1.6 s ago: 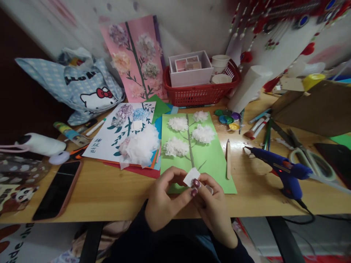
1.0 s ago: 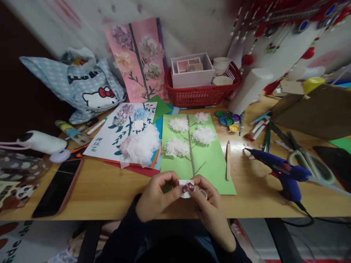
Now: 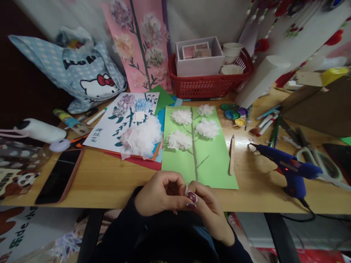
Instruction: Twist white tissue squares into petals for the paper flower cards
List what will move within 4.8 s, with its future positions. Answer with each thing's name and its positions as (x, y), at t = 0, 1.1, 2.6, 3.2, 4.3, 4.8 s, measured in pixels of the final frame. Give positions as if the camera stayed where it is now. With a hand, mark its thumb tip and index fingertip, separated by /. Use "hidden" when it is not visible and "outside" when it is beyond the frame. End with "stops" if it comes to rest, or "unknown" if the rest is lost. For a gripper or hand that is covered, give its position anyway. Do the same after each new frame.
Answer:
white tissue square: (187, 191) (185, 190) (184, 179) (183, 185) (169, 176) (175, 179)
left hand: (201, 210)/(180, 198) (183, 182)/(181, 196) (176, 176)/(180, 186) (181, 177)/(176, 193) (168, 167)/(165, 182) (169, 166)/(166, 180)
right hand: (189, 193)/(191, 209) (187, 191)/(184, 204) (187, 183)/(183, 192) (184, 186)/(185, 200) (185, 185)/(186, 199) (184, 184)/(187, 199)

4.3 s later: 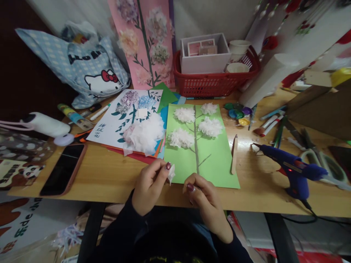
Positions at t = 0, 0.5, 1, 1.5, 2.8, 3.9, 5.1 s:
white tissue square: (171, 173) (177, 176) (164, 166) (186, 178) (189, 193) (186, 188) (176, 166)
left hand: (170, 164)/(167, 178) (171, 163)/(168, 177) (158, 154)/(158, 169) (179, 168)/(175, 180) (201, 209)/(182, 200) (184, 187)/(181, 200) (172, 165)/(168, 173)
right hand: (187, 183)/(187, 196) (186, 181)/(188, 196) (184, 171)/(186, 163) (192, 172)/(191, 186) (192, 199)/(193, 214) (191, 189)/(193, 208) (187, 177)/(179, 184)

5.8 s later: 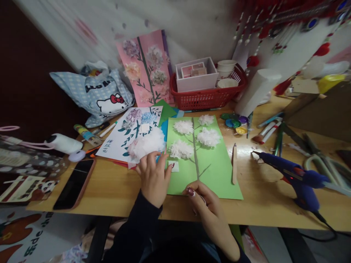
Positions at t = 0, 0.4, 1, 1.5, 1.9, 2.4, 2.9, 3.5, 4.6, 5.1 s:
white tissue square: (174, 166) (176, 166) (184, 208) (183, 212) (182, 212) (182, 194) (189, 189) (188, 187) (159, 170) (152, 152)
small stack of white tissue squares: hidden hidden hidden hidden hidden (205, 201) (208, 200) (206, 200) (206, 201) (209, 190)
left hand: (165, 164)/(167, 157) (169, 168)/(169, 171) (183, 210)/(176, 201) (184, 213)/(177, 205) (185, 210)/(178, 202) (186, 195)/(190, 188) (186, 189)/(198, 184) (186, 185)/(190, 186) (156, 163)/(157, 168) (148, 148)/(148, 154)
right hand: (188, 188)/(185, 198) (189, 186)/(186, 190) (192, 198)/(194, 213) (190, 202)/(192, 217) (189, 203)/(189, 216) (187, 190)/(184, 198) (189, 190)/(184, 193) (187, 190)/(183, 194) (186, 189)/(184, 196) (201, 180)/(189, 184)

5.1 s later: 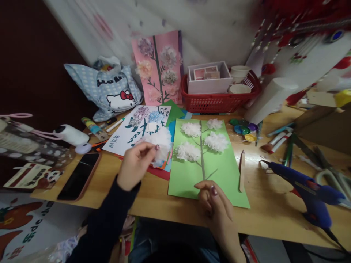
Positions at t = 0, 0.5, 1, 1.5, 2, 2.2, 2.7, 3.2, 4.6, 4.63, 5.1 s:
small stack of white tissue squares: (217, 197) (218, 188) (217, 189) (215, 191) (212, 193) (212, 193) (212, 193) (213, 192) hidden hidden hidden
white tissue square: hidden hidden hidden hidden hidden hidden hidden (185, 171) (192, 193) (190, 193) (190, 202)
left hand: (159, 148)/(158, 154) (203, 186)/(206, 186) (203, 182)/(204, 189) (206, 184)/(207, 185) (205, 186)/(203, 187) (203, 185)/(202, 189) (201, 181)/(201, 188) (177, 164)/(173, 164) (195, 197)/(182, 201) (195, 198)/(182, 201) (204, 220)/(183, 207)
right hand: (210, 185)/(197, 188) (233, 167)/(211, 160) (231, 167)/(207, 160) (230, 167)/(204, 161) (227, 169)/(203, 163) (227, 169)/(203, 163) (227, 169)/(203, 164) (219, 173)/(213, 171) (205, 200)/(201, 211) (204, 200)/(200, 212) (195, 207)/(199, 228)

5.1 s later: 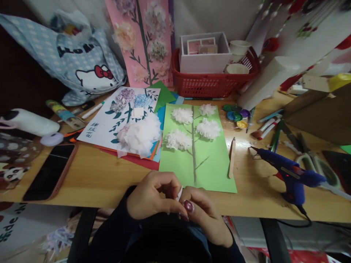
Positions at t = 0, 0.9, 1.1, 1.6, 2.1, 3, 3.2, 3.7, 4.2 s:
white tissue square: (179, 194) (182, 195) (183, 195) (182, 190) (163, 170) (182, 189) stops
white tissue square: hidden hidden hidden hidden (178, 178) (190, 158) stops
left hand: (194, 214)/(172, 199) (200, 216)/(170, 205) (199, 216)/(170, 205) (187, 191)/(175, 205) (161, 166)/(160, 172) (190, 199)/(173, 196) stops
right hand: (184, 201)/(188, 219) (183, 196)/(181, 219) (184, 193)/(181, 218) (182, 192)/(183, 217) (189, 180)/(182, 201) (183, 190)/(184, 211) (191, 190)/(186, 211) (185, 193)/(183, 212) (183, 191)/(181, 213)

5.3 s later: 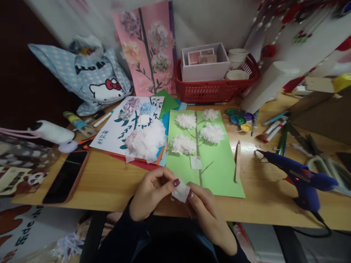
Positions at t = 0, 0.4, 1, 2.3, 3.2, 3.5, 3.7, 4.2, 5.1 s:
white tissue square: (181, 191) (143, 133) hidden hidden hidden hidden hidden hidden hidden
white tissue square: (196, 162) (196, 162) (200, 164) (189, 182) (184, 177) (191, 182) (184, 177) (189, 180) hidden
left hand: (181, 180)/(173, 188) (147, 135)/(147, 131) (197, 157)/(195, 158) (184, 178)/(182, 180) (179, 182)/(180, 182) (182, 190)/(184, 194) (175, 178)/(172, 179) (181, 180)/(182, 181) (211, 186)/(210, 180)
right hand: (187, 191)/(185, 210) (183, 187)/(181, 207) (201, 180)/(194, 201) (193, 181)/(192, 191) (193, 185)/(198, 193) (190, 186)/(186, 196) (193, 185)/(190, 195) (188, 188)/(186, 195) (228, 167)/(206, 160)

